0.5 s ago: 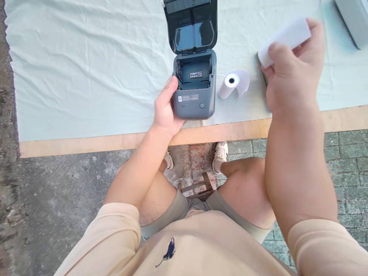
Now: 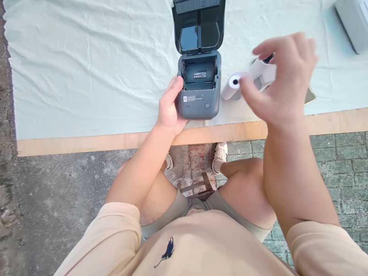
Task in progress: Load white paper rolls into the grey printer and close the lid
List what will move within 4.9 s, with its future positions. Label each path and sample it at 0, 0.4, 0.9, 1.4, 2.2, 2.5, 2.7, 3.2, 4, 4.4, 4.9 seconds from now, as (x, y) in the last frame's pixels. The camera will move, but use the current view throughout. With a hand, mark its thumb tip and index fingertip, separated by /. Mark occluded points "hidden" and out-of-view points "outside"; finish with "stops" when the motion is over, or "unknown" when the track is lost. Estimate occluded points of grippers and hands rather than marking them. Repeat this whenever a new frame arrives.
grey portable printer: (199, 83) (199, 83) (204, 87) (202, 87) (199, 86) (200, 85) (205, 86) (206, 90) (198, 85) (205, 87) (207, 89)
white paper roll with narrow core: (232, 87) (252, 61) (211, 78) (201, 76) (200, 85) (202, 87) (205, 93) (206, 108) (196, 104) (208, 85) (208, 93)
left hand: (180, 74)/(198, 72) (181, 74)/(198, 71) (192, 80)/(196, 70) (187, 79)/(196, 75) (185, 82)/(194, 77) (197, 95)/(195, 76) (203, 104)/(199, 77) (201, 115)/(195, 75) (178, 80)/(186, 70) (188, 81)/(198, 71) (195, 87)/(202, 70)
right hand: (244, 82)/(253, 57) (232, 79)/(240, 44) (217, 87)/(204, 72) (205, 86)/(207, 90) (212, 89)/(202, 92) (214, 79)/(214, 81) (258, 28)/outside (252, 32)/(241, 29) (209, 95)/(217, 50) (232, 45)/(242, 71) (218, 85)/(208, 75)

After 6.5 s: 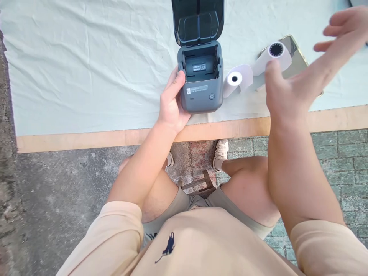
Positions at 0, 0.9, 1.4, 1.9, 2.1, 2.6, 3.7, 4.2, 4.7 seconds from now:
grey portable printer: (200, 76) (208, 83) (208, 83) (213, 81) (214, 83) (211, 85) (214, 86) (203, 77) (205, 78)
white paper roll with wide black core: (271, 59) (219, 70) (218, 77) (215, 89) (214, 103) (210, 110) (219, 91) (309, 23) (255, 61)
left hand: (182, 67)/(196, 66) (198, 79)/(202, 62) (196, 76)/(200, 62) (207, 101)/(199, 61) (207, 103)/(200, 60) (200, 78)/(205, 74) (205, 79)/(208, 70) (183, 67)/(201, 66) (186, 66)/(203, 68)

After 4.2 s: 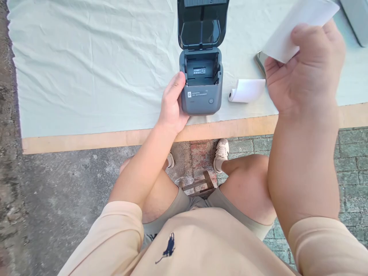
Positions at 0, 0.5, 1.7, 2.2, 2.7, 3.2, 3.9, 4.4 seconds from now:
grey portable printer: (201, 78) (202, 79) (205, 82) (206, 81) (206, 80) (203, 79) (206, 80) (209, 79)
white paper roll with wide black core: (299, 26) (250, 63) (253, 65) stops
smartphone in clear case: (262, 61) (262, 61) (284, 72) stops
left hand: (181, 69)/(199, 68) (184, 68)/(201, 70) (192, 71)/(203, 73) (192, 68)/(202, 74) (190, 67)/(202, 71) (175, 66)/(197, 72) (175, 65)/(199, 73) (183, 66)/(200, 77)
right hand: (295, 34)/(299, 17) (251, 78)/(244, 57) (298, 81)/(304, 69) (307, 75)/(299, 68) (309, 73)/(299, 67) (325, 68)/(312, 66) (328, 71)/(314, 71) (327, 71)/(316, 73)

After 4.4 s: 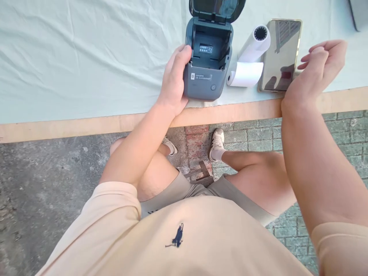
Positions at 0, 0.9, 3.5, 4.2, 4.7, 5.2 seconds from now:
grey portable printer: (208, 58) (204, 66) hidden (212, 66) (217, 68) (218, 70)
white paper roll with wide black core: (255, 44) (255, 44) (208, 63) (215, 66) (219, 64) (220, 72)
left hand: (179, 42)/(198, 57) (179, 53)/(197, 59) unknown
right hand: (320, 56)/(310, 58) (306, 60)/(306, 46) (209, 74)/(209, 77) (207, 91)/(207, 91) (214, 86)/(211, 84) unknown

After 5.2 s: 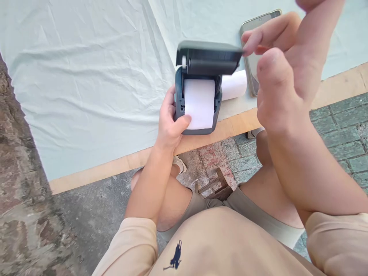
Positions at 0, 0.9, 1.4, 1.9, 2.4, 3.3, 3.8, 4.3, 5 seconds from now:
grey portable printer: (199, 95) (200, 101) (200, 101) (199, 100) (201, 98) (187, 91) (190, 90) stops
white paper roll with wide black core: (200, 100) (198, 124) (197, 127) (196, 123) (202, 107) hidden hidden (319, 43) (319, 43)
white paper roll with narrow core: (234, 85) (234, 85) (234, 85) (234, 85) (234, 85) (234, 85) (234, 85) (234, 85) (255, 61)
left hand: (192, 122)/(185, 88) (193, 125)/(190, 92) (190, 110)/(189, 89) (174, 95)/(184, 84) (185, 105)/(191, 85) (161, 86)/(183, 83) (164, 86)/(185, 80) stops

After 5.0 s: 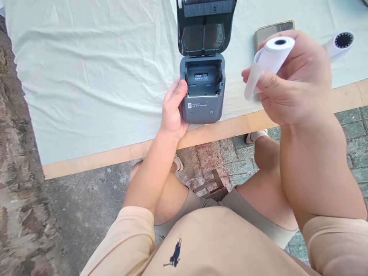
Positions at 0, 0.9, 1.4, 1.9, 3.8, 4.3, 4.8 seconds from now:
grey portable printer: (202, 86) (207, 89) (208, 90) (208, 89) (212, 93) (218, 98) (212, 100)
white paper roll with narrow core: (270, 61) (208, 84) (222, 71) (213, 81) (211, 96) (211, 120) (207, 121)
left hand: (180, 77)/(198, 75) (187, 83)/(200, 79) (190, 82)/(200, 84) (191, 82)/(200, 85) (209, 104)/(206, 84) (214, 121)/(212, 79) (200, 94)/(206, 80)
right hand: (253, 79)/(259, 54) (230, 84)/(229, 89) (233, 78)/(217, 78) (224, 89)/(227, 90) (211, 112)/(212, 116) (265, 68)/(264, 40) (213, 109)/(218, 81)

